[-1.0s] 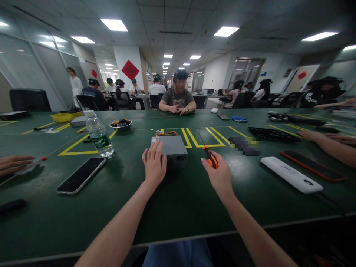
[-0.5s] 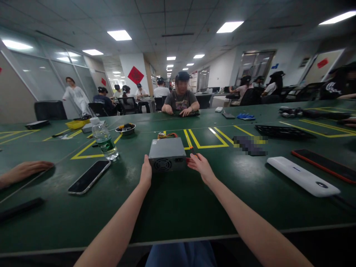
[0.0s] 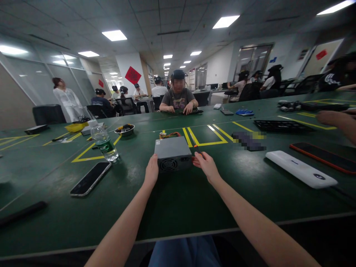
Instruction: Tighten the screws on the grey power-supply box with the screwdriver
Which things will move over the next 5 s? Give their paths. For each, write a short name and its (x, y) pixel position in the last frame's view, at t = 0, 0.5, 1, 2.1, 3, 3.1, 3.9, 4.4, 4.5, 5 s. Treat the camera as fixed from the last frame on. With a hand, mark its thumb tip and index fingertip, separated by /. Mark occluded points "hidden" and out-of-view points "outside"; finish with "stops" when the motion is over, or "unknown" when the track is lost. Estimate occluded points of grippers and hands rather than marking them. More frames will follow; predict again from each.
orange and black screwdriver: (196, 148) (196, 172) (191, 179) (185, 178) (188, 178) (187, 179) (188, 177) (189, 177) (191, 179) (198, 177)
left hand: (155, 155)/(157, 153) (177, 162)/(175, 150) (177, 161)/(176, 150) stops

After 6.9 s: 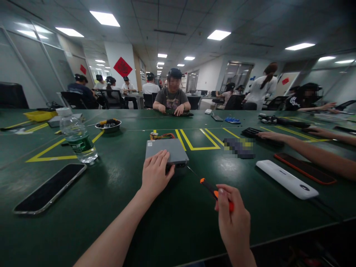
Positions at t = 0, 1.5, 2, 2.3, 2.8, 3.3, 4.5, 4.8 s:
orange and black screwdriver: (206, 185) (202, 187) (201, 188) (200, 187) (201, 188) (201, 188) (203, 190) (190, 190)
right hand: (221, 193)/(216, 188) (205, 203)/(205, 195) (205, 200)/(206, 196) (203, 200)/(205, 190) (205, 201)/(202, 193) (205, 198)/(207, 194) (206, 204)/(207, 196) (194, 205)/(194, 196)

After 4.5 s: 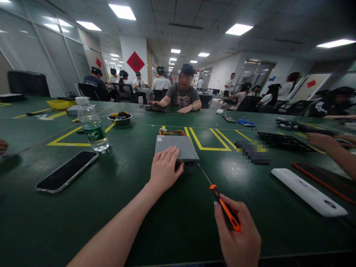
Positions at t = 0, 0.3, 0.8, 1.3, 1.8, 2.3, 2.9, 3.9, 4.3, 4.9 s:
orange and black screwdriver: (215, 191) (201, 190) (213, 189) (212, 189) (209, 189) (211, 189) (210, 188) (209, 190) (210, 193) (201, 189)
right hand: (217, 206)/(219, 199) (205, 206)/(205, 197) (215, 202)/(217, 196) (215, 203)/(216, 196) (212, 204)/(218, 195) (213, 208)/(222, 196) (216, 210)/(217, 199) (216, 208)/(214, 198) (219, 211)/(216, 202) (208, 203)/(205, 196)

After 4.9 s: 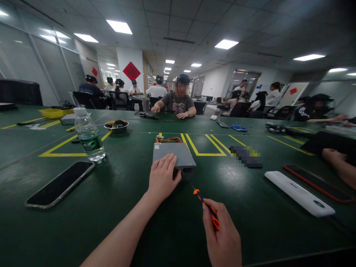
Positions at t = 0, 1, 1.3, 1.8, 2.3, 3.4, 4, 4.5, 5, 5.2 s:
orange and black screwdriver: (199, 195) (193, 196) (199, 194) (198, 197) (199, 194) (192, 198) (197, 194) (195, 196) (212, 196) (211, 195)
right hand: (206, 210)/(203, 202) (197, 217)/(197, 200) (207, 212)/(202, 200) (208, 214)/(203, 203) (211, 211)/(205, 200) (199, 219)/(197, 201) (202, 214)/(198, 200) (199, 216)/(199, 202) (220, 214)/(219, 202) (219, 213)/(217, 201)

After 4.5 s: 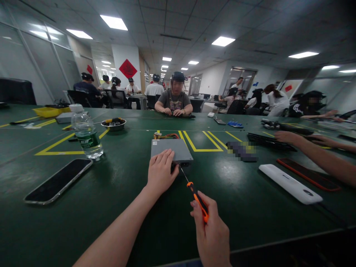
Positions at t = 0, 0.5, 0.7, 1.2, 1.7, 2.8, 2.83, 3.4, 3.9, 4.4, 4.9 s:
orange and black screwdriver: (192, 188) (208, 187) (207, 186) (205, 186) (204, 186) (207, 184) (207, 184) (204, 185) (206, 186) (195, 186) (195, 186)
right hand: (196, 205)/(196, 194) (216, 203)/(215, 193) (215, 203)/(213, 192) (209, 204)/(212, 190) (210, 204)/(208, 187) (213, 200)/(213, 189) (213, 200)/(212, 189) (209, 203)/(210, 191) (213, 202)/(214, 194) (201, 202)/(199, 192) (201, 200)/(200, 191)

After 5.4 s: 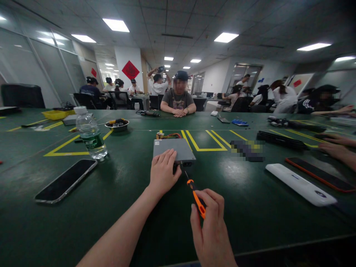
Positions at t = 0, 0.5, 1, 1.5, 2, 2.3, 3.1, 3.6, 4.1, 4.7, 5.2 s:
orange and black screwdriver: (192, 185) (195, 187) (192, 186) (194, 185) (197, 185) (193, 185) (194, 185) (195, 186) (196, 186) (196, 188) (203, 189)
right hand: (198, 205)/(195, 191) (199, 206)/(202, 191) (198, 209)/(195, 193) (200, 206)/(197, 191) (204, 202)/(200, 191) (198, 206)/(196, 191) (200, 206)/(199, 188) (202, 204)/(198, 188) (202, 203)/(201, 191) (199, 205)/(197, 193) (207, 204)/(207, 193)

